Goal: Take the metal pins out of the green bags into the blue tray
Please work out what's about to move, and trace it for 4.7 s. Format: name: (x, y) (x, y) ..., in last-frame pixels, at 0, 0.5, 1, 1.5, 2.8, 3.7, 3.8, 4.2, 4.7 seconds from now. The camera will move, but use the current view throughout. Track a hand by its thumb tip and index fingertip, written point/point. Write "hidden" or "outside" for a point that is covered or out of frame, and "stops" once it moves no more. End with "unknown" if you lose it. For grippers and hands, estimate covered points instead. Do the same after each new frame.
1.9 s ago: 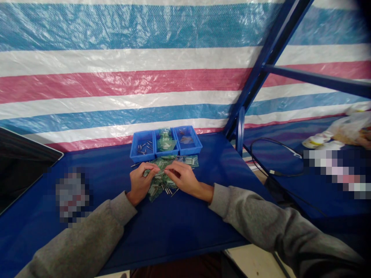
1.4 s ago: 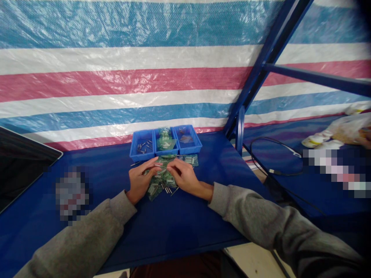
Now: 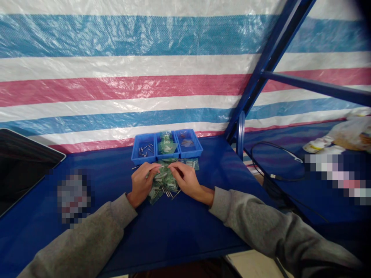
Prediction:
metal pin: (162, 165) (144, 147) hidden hidden hidden hidden hidden hidden hidden
metal pin: (134, 168) (134, 168) hidden hidden (165, 168) stops
left hand: (157, 169)/(160, 167) (143, 150)/(142, 150) (139, 169)/(138, 170) (144, 167)/(143, 170) (161, 171)/(162, 170) (162, 172)/(166, 167) (162, 172)/(165, 168) (158, 171)/(160, 168) (159, 170)/(160, 170)

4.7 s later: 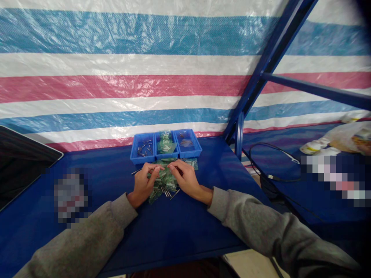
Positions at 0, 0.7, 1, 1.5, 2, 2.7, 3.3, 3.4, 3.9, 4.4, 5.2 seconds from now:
metal pin: (165, 167) (165, 165) (165, 168) (164, 171) (165, 169) (165, 167) (164, 167) (163, 171) (158, 162) (139, 158) hidden
left hand: (158, 170)/(159, 170) (158, 169)/(163, 166) (160, 171)/(162, 170) (161, 172)/(162, 168) (161, 172)/(162, 172) (158, 170)/(160, 169) (160, 171)/(160, 167) (160, 171)/(160, 168) (156, 164)/(157, 163) (139, 159)/(134, 162) (154, 170)/(152, 169)
right hand: (173, 167)/(169, 170) (173, 167)/(168, 169) (171, 169)/(167, 167) (169, 172)/(167, 173) (170, 170)/(168, 171) (171, 169)/(172, 177) (170, 172)/(167, 169) (168, 175)/(165, 173) (170, 170)/(168, 177) (170, 170)/(169, 177) (174, 167)/(170, 163)

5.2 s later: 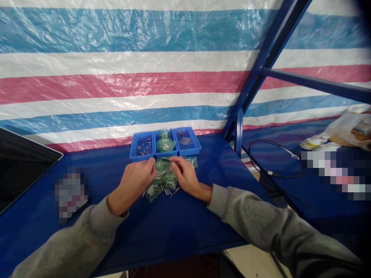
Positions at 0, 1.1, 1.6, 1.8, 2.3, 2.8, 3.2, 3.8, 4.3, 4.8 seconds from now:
left hand: (153, 169)/(151, 168) (159, 170)/(161, 169) (160, 171)/(162, 169) (160, 171)/(163, 168) (156, 168)/(159, 165) (158, 170)/(159, 168) (158, 171)/(164, 167) (160, 172)/(162, 167) stops
right hand: (173, 165)/(169, 162) (170, 168)/(170, 175) (168, 168)/(168, 173) (167, 169)/(168, 174) (170, 167)/(170, 174) (170, 167)/(170, 173) (170, 167)/(169, 173) (169, 169)/(167, 172) (164, 178)/(163, 175) (170, 170)/(167, 171)

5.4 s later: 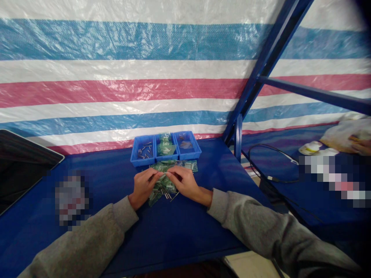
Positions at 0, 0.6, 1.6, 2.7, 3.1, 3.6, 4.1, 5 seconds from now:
left hand: (161, 174)/(158, 179) (161, 176)/(162, 174) (159, 174)/(160, 173) (164, 176)/(167, 174) (163, 175)/(167, 173) (161, 174)/(164, 171) (159, 177)/(161, 178) (159, 173)/(162, 171)
right hand: (168, 176)/(167, 176) (169, 174)/(170, 181) (167, 176)/(170, 184) (168, 176)/(169, 184) (167, 177)/(170, 184) (167, 176)/(171, 185) (165, 178)/(165, 178) (167, 175)/(166, 180)

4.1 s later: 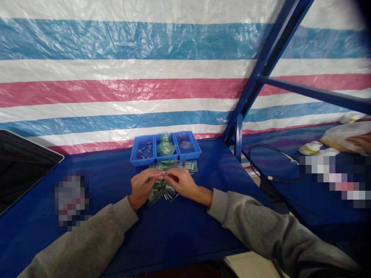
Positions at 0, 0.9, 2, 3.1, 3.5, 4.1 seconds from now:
left hand: (159, 177)/(161, 178) (159, 173)/(162, 171) (161, 172)/(164, 169) (162, 175)/(164, 171) (159, 173)/(161, 170) (153, 166)/(148, 164)
right hand: (165, 178)/(165, 178) (167, 175)/(166, 180) (167, 175)/(165, 177) (167, 175)/(167, 172) (172, 171)/(169, 169) (167, 177)/(164, 173)

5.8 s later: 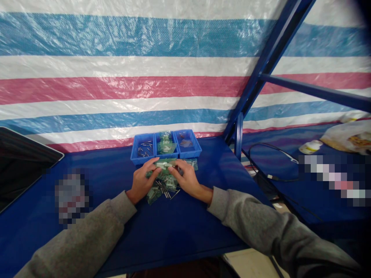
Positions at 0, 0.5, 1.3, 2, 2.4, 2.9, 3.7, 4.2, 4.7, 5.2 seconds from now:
small green plastic bag: (165, 164) (166, 165) (165, 166) (164, 166) (164, 166) (164, 165) (164, 165) (164, 168) (166, 158) (165, 144)
left hand: (159, 170)/(158, 165) (158, 172)/(163, 166) (161, 168)/(164, 166) (159, 168)/(160, 166) (157, 169)/(157, 163) (161, 171)/(159, 165) (158, 169)/(157, 168) (161, 175)/(161, 169) (150, 166)/(155, 168) (151, 167)/(155, 169)
right hand: (170, 169)/(173, 173) (172, 167)/(171, 163) (170, 168)/(168, 166) (169, 167)/(168, 166) (173, 166)/(172, 172) (174, 165)/(172, 165) (175, 167)/(171, 161) (171, 170)/(168, 171) (171, 159)/(177, 167) (172, 161)/(171, 162)

